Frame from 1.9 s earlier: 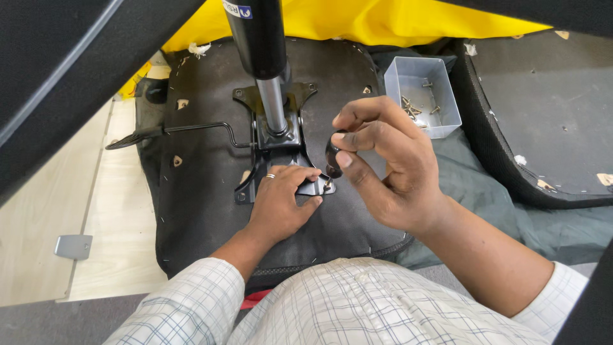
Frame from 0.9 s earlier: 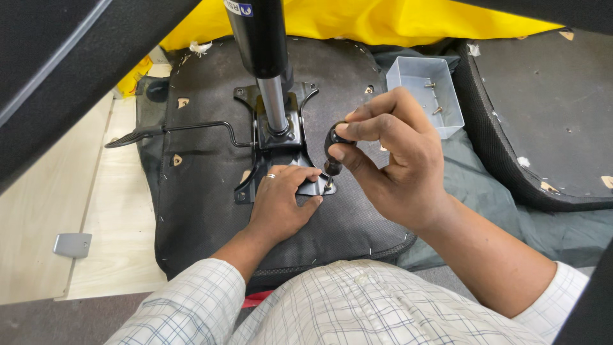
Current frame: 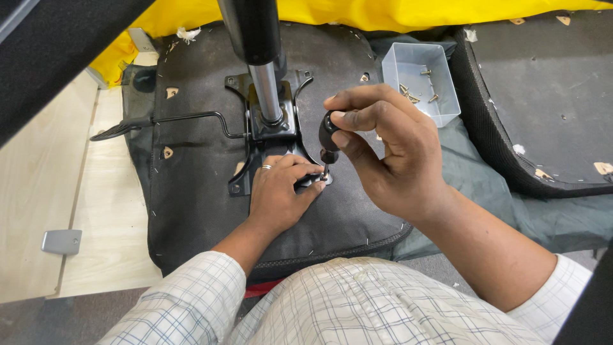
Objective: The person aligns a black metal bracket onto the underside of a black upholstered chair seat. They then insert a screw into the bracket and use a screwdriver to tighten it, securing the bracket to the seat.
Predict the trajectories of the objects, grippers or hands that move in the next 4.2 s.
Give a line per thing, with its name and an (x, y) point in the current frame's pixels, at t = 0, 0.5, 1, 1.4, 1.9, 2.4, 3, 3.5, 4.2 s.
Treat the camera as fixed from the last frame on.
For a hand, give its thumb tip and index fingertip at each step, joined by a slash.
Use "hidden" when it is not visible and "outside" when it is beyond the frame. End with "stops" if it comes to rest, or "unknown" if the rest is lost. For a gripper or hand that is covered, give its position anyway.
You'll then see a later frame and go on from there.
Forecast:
black-handled screwdriver: (329, 142) (324, 137) (318, 139) (310, 142) (310, 147) (322, 139) (317, 146) stops
left hand: (323, 186)/(322, 173) (321, 179)/(316, 169) (321, 172)/(310, 167) (317, 170)/(313, 168) (318, 175)/(313, 172) (319, 176)/(315, 169) (317, 176)/(314, 174) (318, 177)/(312, 171) (318, 174)/(315, 169)
right hand: (333, 133)/(345, 127) (336, 128)/(341, 123) (309, 147)/(326, 128) (311, 141)/(318, 133) (314, 149)/(323, 141) (312, 144)/(335, 128) (320, 144)/(332, 135) (305, 155)/(332, 139) (316, 140)/(331, 124)

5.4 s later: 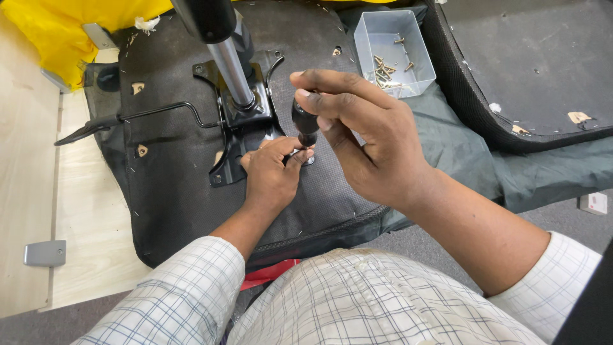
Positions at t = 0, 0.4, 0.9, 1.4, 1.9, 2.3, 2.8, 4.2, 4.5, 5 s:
left hand: (311, 151)/(310, 148) (317, 155)/(303, 150) (313, 148)/(307, 147) (314, 152)/(309, 144) (311, 147)/(308, 145) (329, 148)/(309, 125) (316, 133)/(313, 105) (314, 140)/(311, 114) (325, 147)/(312, 121) (310, 145)/(308, 117)
right hand: (323, 115)/(303, 101) (303, 120)/(333, 103) (308, 126)/(313, 110) (306, 124)/(322, 115) (316, 120)/(323, 104) (307, 118)/(329, 105) (324, 108)/(328, 102) (306, 127)/(316, 112) (305, 117)/(309, 107) (303, 126)/(312, 115)

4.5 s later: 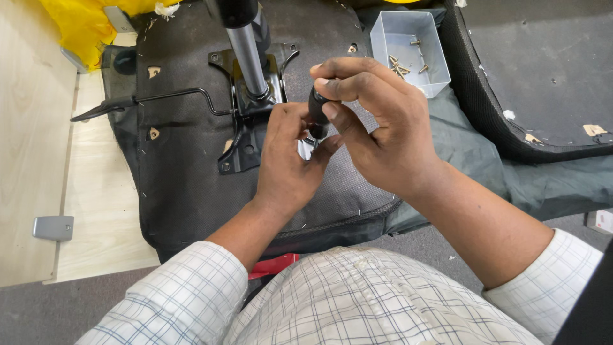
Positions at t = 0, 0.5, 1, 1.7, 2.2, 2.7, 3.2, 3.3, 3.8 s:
left hand: (339, 138)/(327, 111) (323, 136)/(324, 107) (333, 143)/(318, 123) (336, 141)/(322, 112) (313, 139)/(324, 103) (333, 141)/(328, 115) (342, 138)/(327, 118) (339, 134)/(322, 119) (337, 139)/(317, 114)
right hand: (322, 106)/(327, 95) (319, 115)/(330, 104) (300, 134)/(338, 111) (317, 113)/(345, 100) (327, 111)/(332, 104) (310, 125)/(331, 106) (330, 110)/(336, 98) (327, 108)/(334, 97) (321, 104)/(329, 92)

